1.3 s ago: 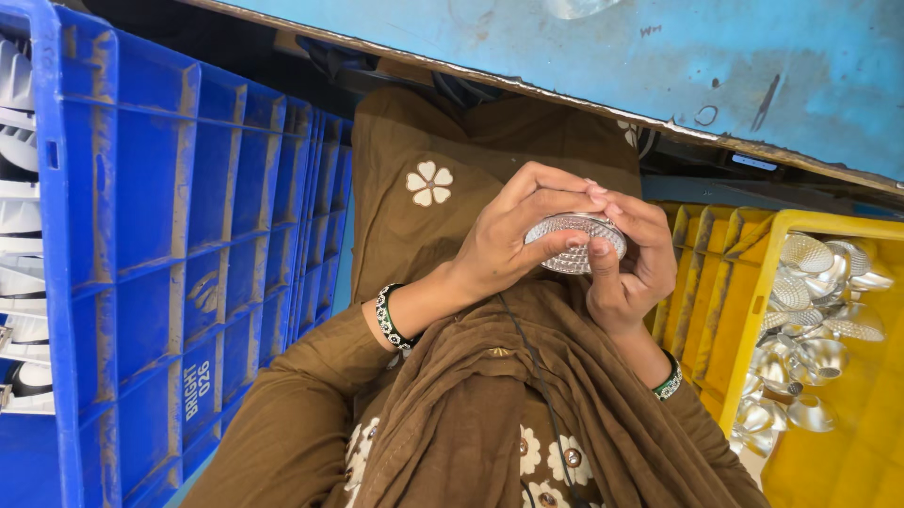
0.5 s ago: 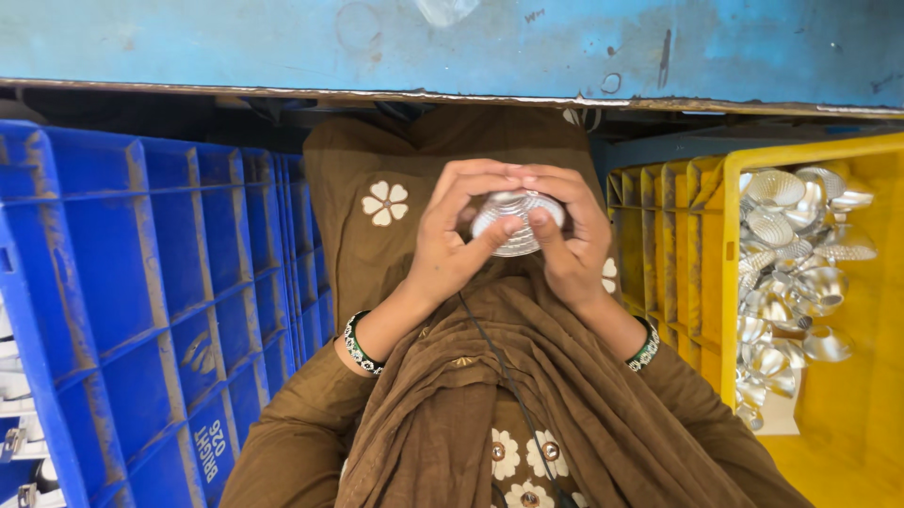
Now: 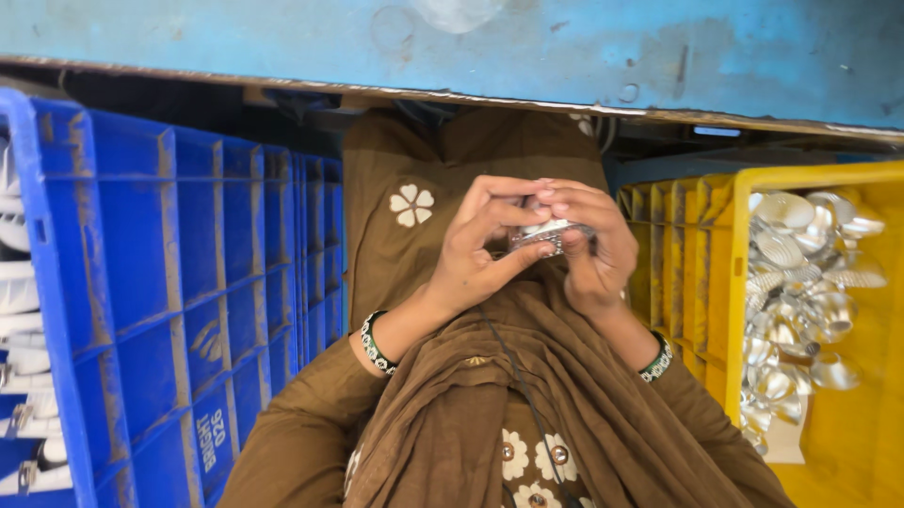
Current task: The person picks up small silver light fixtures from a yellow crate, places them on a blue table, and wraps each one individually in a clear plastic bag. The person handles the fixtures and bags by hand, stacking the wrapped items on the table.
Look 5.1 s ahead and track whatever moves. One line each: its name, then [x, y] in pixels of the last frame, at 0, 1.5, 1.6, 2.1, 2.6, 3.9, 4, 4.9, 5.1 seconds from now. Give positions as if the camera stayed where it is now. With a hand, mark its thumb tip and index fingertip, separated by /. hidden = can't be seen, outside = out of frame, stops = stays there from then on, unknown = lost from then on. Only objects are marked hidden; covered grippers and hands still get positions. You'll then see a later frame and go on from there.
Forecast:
silver reflector cup: [548, 234] [778, 203] [768, 201] hidden hidden hidden hidden hidden hidden
silver reflector cup: hidden hidden hidden hidden outside outside outside [568, 176] [567, 179]
clear round lens: hidden hidden hidden hidden outside [458, 100] [464, 117] [536, 180] [541, 181]
left hand: [548, 249]/[539, 217] outside/[779, 501] outside/[772, 498] [431, 209]/[466, 208] outside [394, 95]/[450, 34] [414, 117]/[468, 52] [544, 239]/[550, 147] [549, 241]/[557, 150]
right hand: [565, 232]/[557, 209] [768, 207]/[764, 195] [769, 209]/[764, 197] [752, 11]/outside outside outside outside [580, 210]/[590, 192] [583, 208]/[592, 189]

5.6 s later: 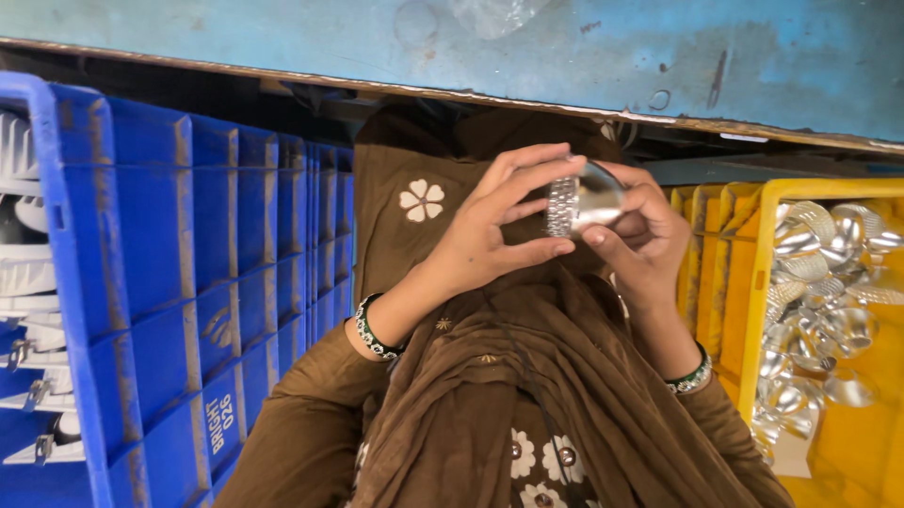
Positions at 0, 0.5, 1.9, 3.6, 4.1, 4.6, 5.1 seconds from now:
silver reflector cup: [583, 200] [559, 197] [571, 200] [846, 251] [800, 264] hidden hidden
clear round lens: [561, 203] [559, 197] [569, 209] [839, 253] hidden hidden hidden
left hand: [565, 255]/[576, 163] [562, 245]/[594, 190] [552, 212]/[545, 155] [436, 88]/[445, 70] unknown
right hand: [592, 226]/[602, 210] [548, 216]/[587, 157] [605, 206]/[613, 186] [866, 245]/[872, 231] [791, 254]/[814, 250] [892, 61]/outside outside

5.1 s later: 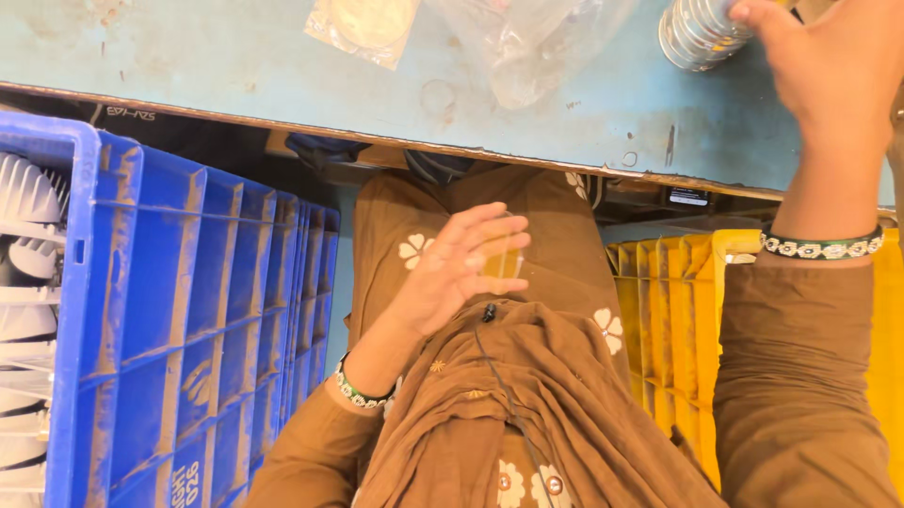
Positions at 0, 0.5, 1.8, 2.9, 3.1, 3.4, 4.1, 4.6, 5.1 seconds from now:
silver reflector cup: hidden [776, 35] [570, 265] [551, 254] [553, 254] [547, 264] [521, 257] [521, 260] [528, 256]
clear round lens: [501, 257] [507, 251] [541, 268] [551, 254] [554, 261] [548, 273] [521, 257] stops
left hand: [479, 254]/[501, 205] [494, 260]/[509, 197] [548, 322]/[545, 252] [548, 289]/[535, 218] [544, 280]/[537, 222] [535, 282]/[538, 232] [517, 267]/[511, 214] [530, 300]/[544, 246] [533, 298]/[538, 240]
right hand: [769, 22]/[803, 2] [772, 73]/[757, 57] [581, 299]/[594, 275] [549, 268]/[568, 220] [558, 272]/[574, 225] [553, 274]/[569, 245] [557, 256]/[539, 226] [555, 258]/[537, 232] [565, 258]/[561, 267]

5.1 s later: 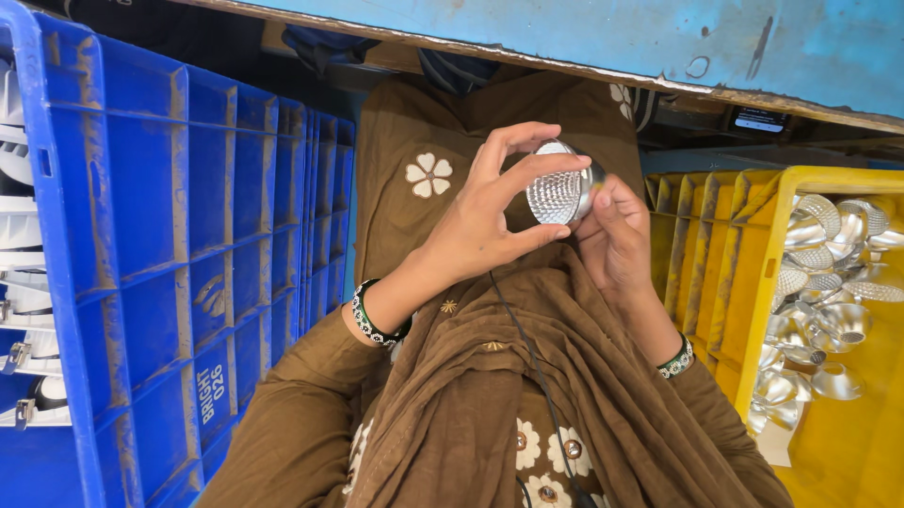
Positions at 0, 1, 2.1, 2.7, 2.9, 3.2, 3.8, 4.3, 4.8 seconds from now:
silver reflector cup: [564, 185] [580, 192] [571, 194] [591, 194] [582, 208] [577, 208] [591, 197] [575, 210] [579, 200]
clear round lens: [557, 186] [561, 193] [571, 194] [591, 195] [583, 216] [578, 216] [592, 205] [576, 219] [579, 201]
left hand: [565, 236]/[580, 165] [564, 251]/[576, 159] [566, 233]/[606, 165] [569, 208]/[577, 147] [563, 220]/[582, 157] [563, 220]/[583, 156] [572, 216]/[573, 151] [568, 216]/[579, 176] [575, 194]/[577, 148]
right hand: [606, 191]/[599, 202] [604, 217]/[595, 209] [575, 199]/[586, 151] [606, 204]/[624, 138] [596, 212]/[605, 181] [590, 214]/[606, 191] [624, 198]/[632, 179] [587, 214]/[605, 188] [600, 207]/[609, 165]

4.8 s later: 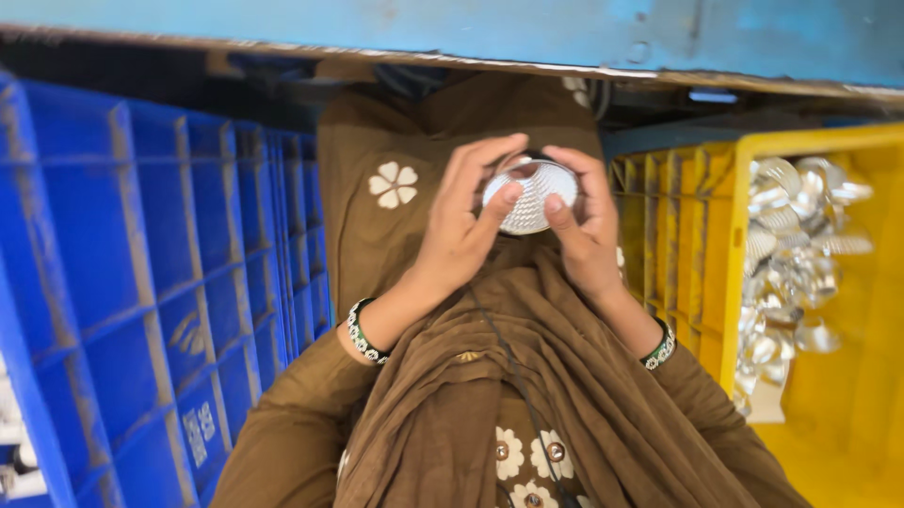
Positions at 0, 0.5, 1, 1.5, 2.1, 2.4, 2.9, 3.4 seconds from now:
silver reflector cup: [530, 195] [815, 190] [761, 230] [759, 224] [746, 235] hidden hidden hidden
clear round lens: [530, 196] [815, 190] [761, 230] [759, 224] [746, 235] hidden hidden hidden
left hand: [520, 191]/[515, 145] [529, 217]/[525, 170] [535, 231]/[538, 188] [529, 234]/[531, 192] [527, 239]/[530, 197] [519, 240]/[522, 199] [398, 55]/[410, 15] outside
right hand: [549, 199]/[554, 156] [828, 191]/[837, 182] [771, 212]/[781, 196] [775, 206]/[791, 194] [827, 212]/[813, 212] [853, 198]/[812, 217] [580, 134]/[588, 124] [483, 162]/[476, 153]

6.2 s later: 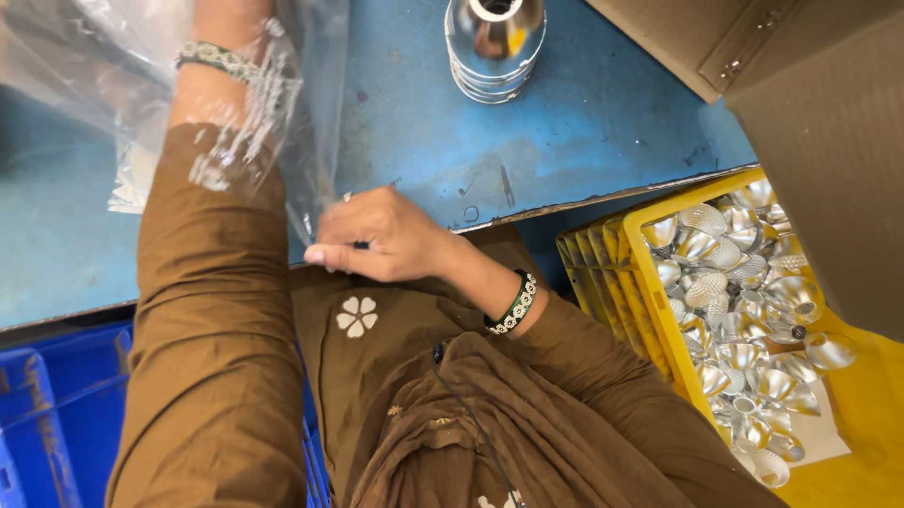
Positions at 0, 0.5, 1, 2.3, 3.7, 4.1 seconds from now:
large clear plastic bag: [198, 92] [206, 104] [320, 64] [313, 65] [349, 50] [313, 48]
right hand: [315, 256]/[340, 255] [331, 186]/[332, 201] [360, 146]/[365, 171] [361, 140]/[364, 161] [353, 188]/[379, 155] [298, 194]/[306, 114]

